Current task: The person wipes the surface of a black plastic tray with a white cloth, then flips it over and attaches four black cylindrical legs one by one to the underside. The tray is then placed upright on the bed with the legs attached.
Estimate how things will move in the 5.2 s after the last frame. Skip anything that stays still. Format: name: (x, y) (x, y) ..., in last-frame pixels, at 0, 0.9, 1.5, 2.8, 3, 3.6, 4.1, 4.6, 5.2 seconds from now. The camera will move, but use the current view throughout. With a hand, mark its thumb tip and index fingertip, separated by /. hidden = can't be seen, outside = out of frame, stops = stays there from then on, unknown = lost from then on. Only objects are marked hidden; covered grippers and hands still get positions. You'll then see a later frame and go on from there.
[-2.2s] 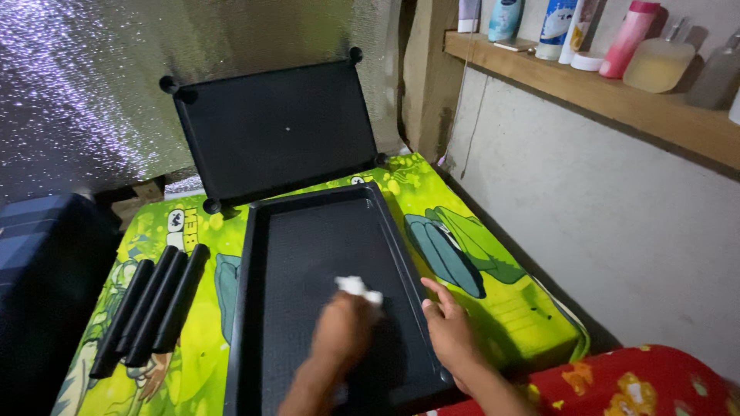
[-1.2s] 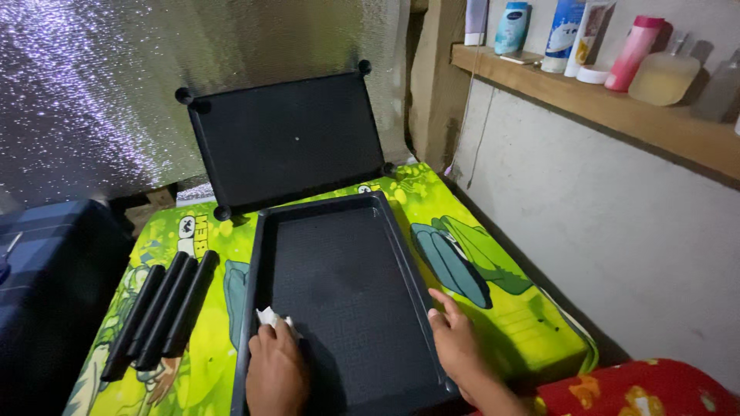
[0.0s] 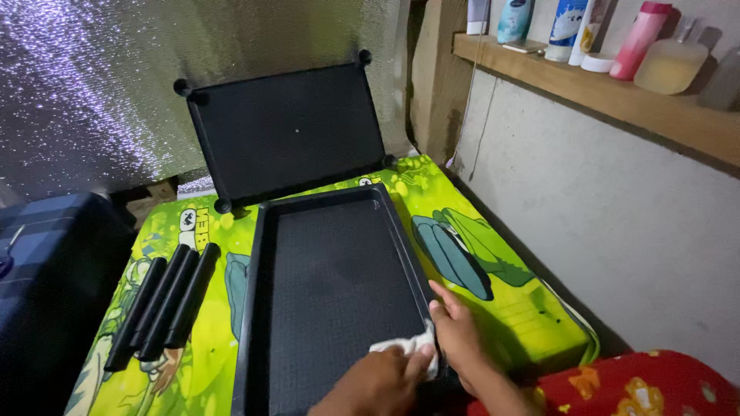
black plastic tray: (335, 295) (335, 295) (335, 295) (335, 295) (335, 295) (335, 295) (340, 291) (344, 297) (322, 268)
white cloth: (410, 348) (358, 295) (374, 345) (361, 343) (315, 341) (335, 266) (276, 293) (261, 310) (254, 240)
left hand: (417, 354)/(408, 370) (370, 317)/(364, 321) (374, 375)/(374, 353) (385, 398)/(387, 367) (337, 384)/(344, 358) (347, 294)/(350, 279) (247, 268)/(247, 273) (253, 285)/(264, 304) (242, 230)/(253, 236)
right hand: (433, 301)/(430, 281) (434, 303)/(431, 284) (434, 306)/(431, 287) (434, 303)/(432, 284) (435, 308)/(434, 289) (428, 299)/(435, 284) (428, 304)/(444, 279) (432, 291)/(442, 267) (407, 274)/(418, 270)

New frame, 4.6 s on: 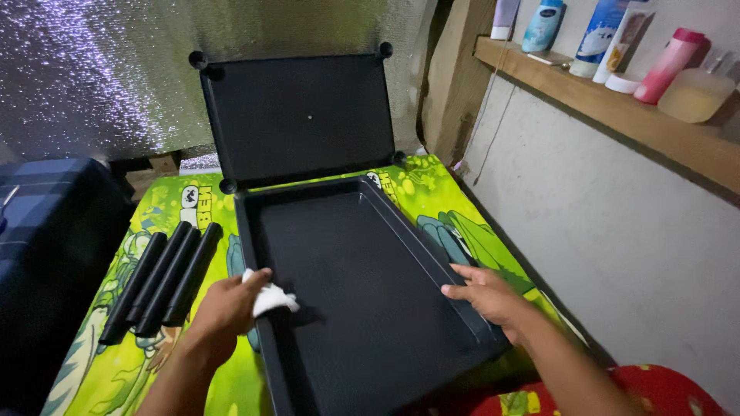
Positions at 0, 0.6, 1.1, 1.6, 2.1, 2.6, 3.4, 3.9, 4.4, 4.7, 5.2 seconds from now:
black plastic tray: (353, 289) (336, 259) (343, 245) (337, 253) (366, 262) (358, 203) (353, 219) (356, 237) (360, 252) (358, 256) (352, 261)
white cloth: (271, 297) (271, 226) (311, 187) (338, 178) (375, 212) (344, 123) (309, 257) (309, 290) (317, 330) (318, 331) (284, 303)
left hand: (265, 271)/(272, 291) (261, 215)/(270, 221) (315, 167)/(310, 171) (351, 157)/(341, 159) (405, 205)/(392, 177) (343, 62)/(342, 81) (280, 226)/(322, 245) (295, 262)/(317, 277) (304, 304)/(335, 320) (303, 312)/(330, 330) (272, 297)/(286, 303)
right hand: (443, 290)/(452, 267) (422, 272)/(429, 269) (441, 207)/(445, 224) (446, 123)/(412, 162) (428, 103)/(411, 134) (419, 127)/(410, 131) (395, 214)/(401, 216) (405, 245)/(392, 235) (410, 270)/(415, 303) (406, 281)/(405, 309) (386, 287)/(379, 329)

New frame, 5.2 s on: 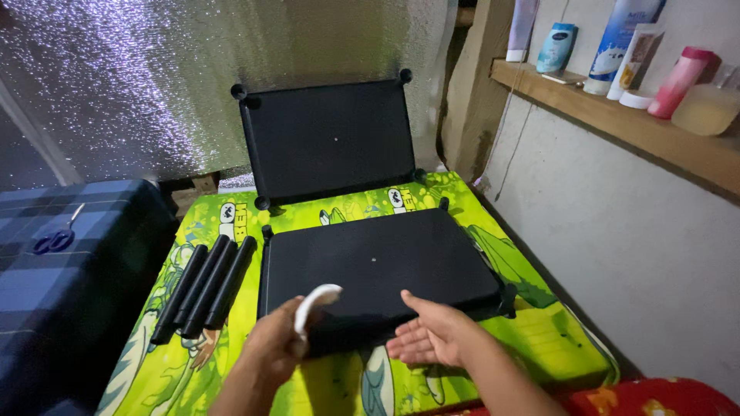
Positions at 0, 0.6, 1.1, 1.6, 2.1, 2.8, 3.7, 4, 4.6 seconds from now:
black plastic tray: (376, 269) (376, 269) (372, 269) (376, 269) (395, 267) (401, 272) stops
white cloth: (312, 304) (245, 307) (263, 311) (273, 303) (291, 295) (282, 293) (258, 345) stops
left hand: (301, 298)/(314, 304) (233, 324)/(237, 319) (245, 311)/(242, 335) (259, 322)/(266, 313) (279, 301)/(281, 317) (260, 292)/(258, 297) (203, 325)/(189, 324) (221, 312)/(207, 302) (240, 310)/(227, 316)
right hand: (406, 293)/(399, 333) (369, 297)/(381, 296) (460, 272)/(511, 262) (501, 278)/(510, 291) (530, 285)/(529, 294) (490, 287)/(546, 278) (444, 284)/(478, 268) (440, 286)/(475, 269) (408, 294)/(426, 274)

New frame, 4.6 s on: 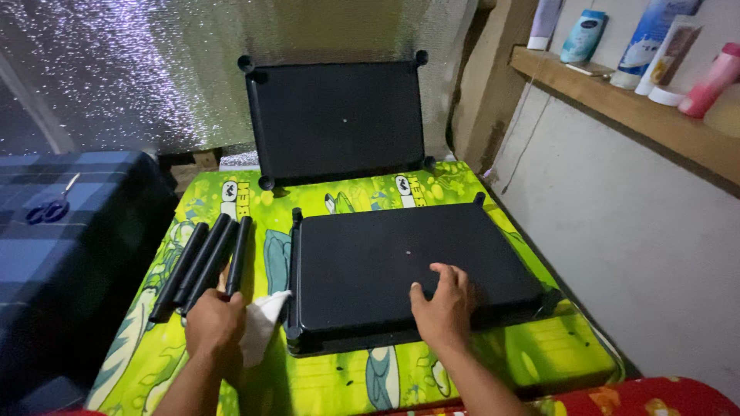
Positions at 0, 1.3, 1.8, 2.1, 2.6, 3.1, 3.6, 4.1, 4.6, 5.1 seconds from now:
black cylindrical leg: (237, 261) (279, 279) (283, 288) (288, 288) (287, 285) (286, 285) (286, 284) (287, 286) stops
left hand: (239, 296)/(225, 301) (269, 217)/(256, 206) (285, 235)/(278, 220) (290, 234)/(284, 222) (291, 233)/(280, 225) (288, 229)/(272, 225) (287, 234)/(273, 227) (291, 231)/(272, 224) (291, 232)/(280, 227) (298, 226)/(293, 226)
right hand: (416, 286)/(435, 267) (300, 341)/(295, 318) (285, 337)/(288, 328) (297, 329)/(297, 319) (287, 351)/(294, 329) (291, 349)/(292, 328) (288, 350)/(294, 337) (287, 353)/(301, 342) stops

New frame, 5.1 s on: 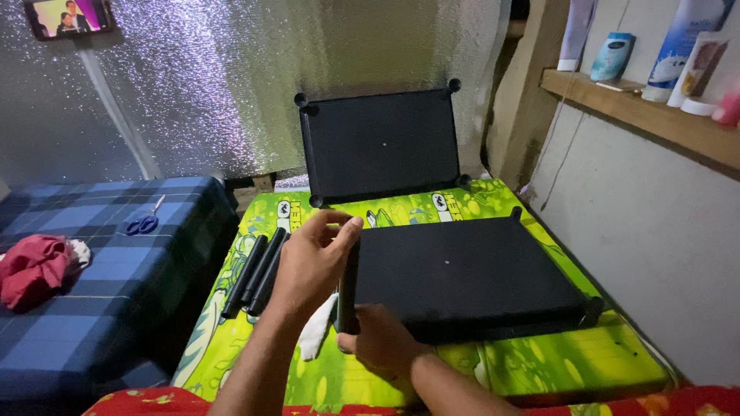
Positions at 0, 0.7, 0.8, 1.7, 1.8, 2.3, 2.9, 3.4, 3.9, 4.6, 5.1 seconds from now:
black plastic tray: (447, 270) (447, 270) (447, 270) (447, 270) (447, 270) (447, 270) (447, 270) (460, 277) (458, 273) (452, 264) (434, 259)
black cylindrical leg: (348, 277) (338, 282) (338, 283) (343, 285) (345, 285) (349, 285) (341, 291) (335, 283) (335, 283) (327, 247) (296, 231)
left hand: (357, 223)/(351, 225) (329, 215)/(344, 251) (327, 222)/(345, 257) (328, 228)/(342, 256) (329, 227)/(344, 253) (335, 234)/(348, 254) (328, 227)/(344, 263) (358, 350)/(352, 323) (355, 345)/(349, 332) (335, 304)/(322, 300) (395, 287)/(403, 318)
right hand: (340, 339)/(351, 332) (351, 285)/(345, 293) (368, 263)/(350, 281) (336, 223)/(325, 257) (338, 225)/(324, 254) (342, 228)/(326, 257) (427, 248)/(443, 245) (554, 285)/(593, 285) (568, 292)/(584, 304) (577, 299)/(582, 308) (551, 295)/(565, 297)

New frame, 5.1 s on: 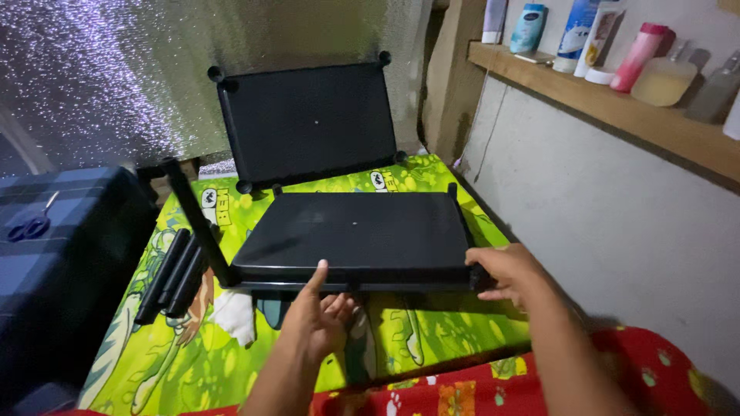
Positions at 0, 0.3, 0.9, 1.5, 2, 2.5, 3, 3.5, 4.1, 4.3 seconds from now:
black plastic tray: (354, 235) (342, 243) (339, 242) (370, 221) (376, 212) (390, 224) (384, 227) stops
black cylindrical leg: (198, 218) (180, 202) (176, 186) (234, 141) (251, 125) (292, 133) (304, 138) (303, 136) (308, 137) (309, 136)
left hand: (322, 267)/(335, 297) (318, 268)/(325, 282) (321, 261)/(316, 278) (363, 260)/(357, 276) (385, 278)/(371, 282) (361, 289)/(335, 289) (345, 283)/(344, 292) (345, 293)/(343, 299) (349, 304)/(314, 294) (339, 296)/(307, 286)
right hand: (467, 258)/(481, 259) (458, 259)/(469, 281) (435, 262)/(421, 268) (439, 263)/(430, 259) (420, 270)/(409, 268) (400, 291)/(393, 285) (380, 283)/(363, 325) (369, 288)/(355, 324) (361, 294)/(354, 328) (348, 300)/(347, 315)

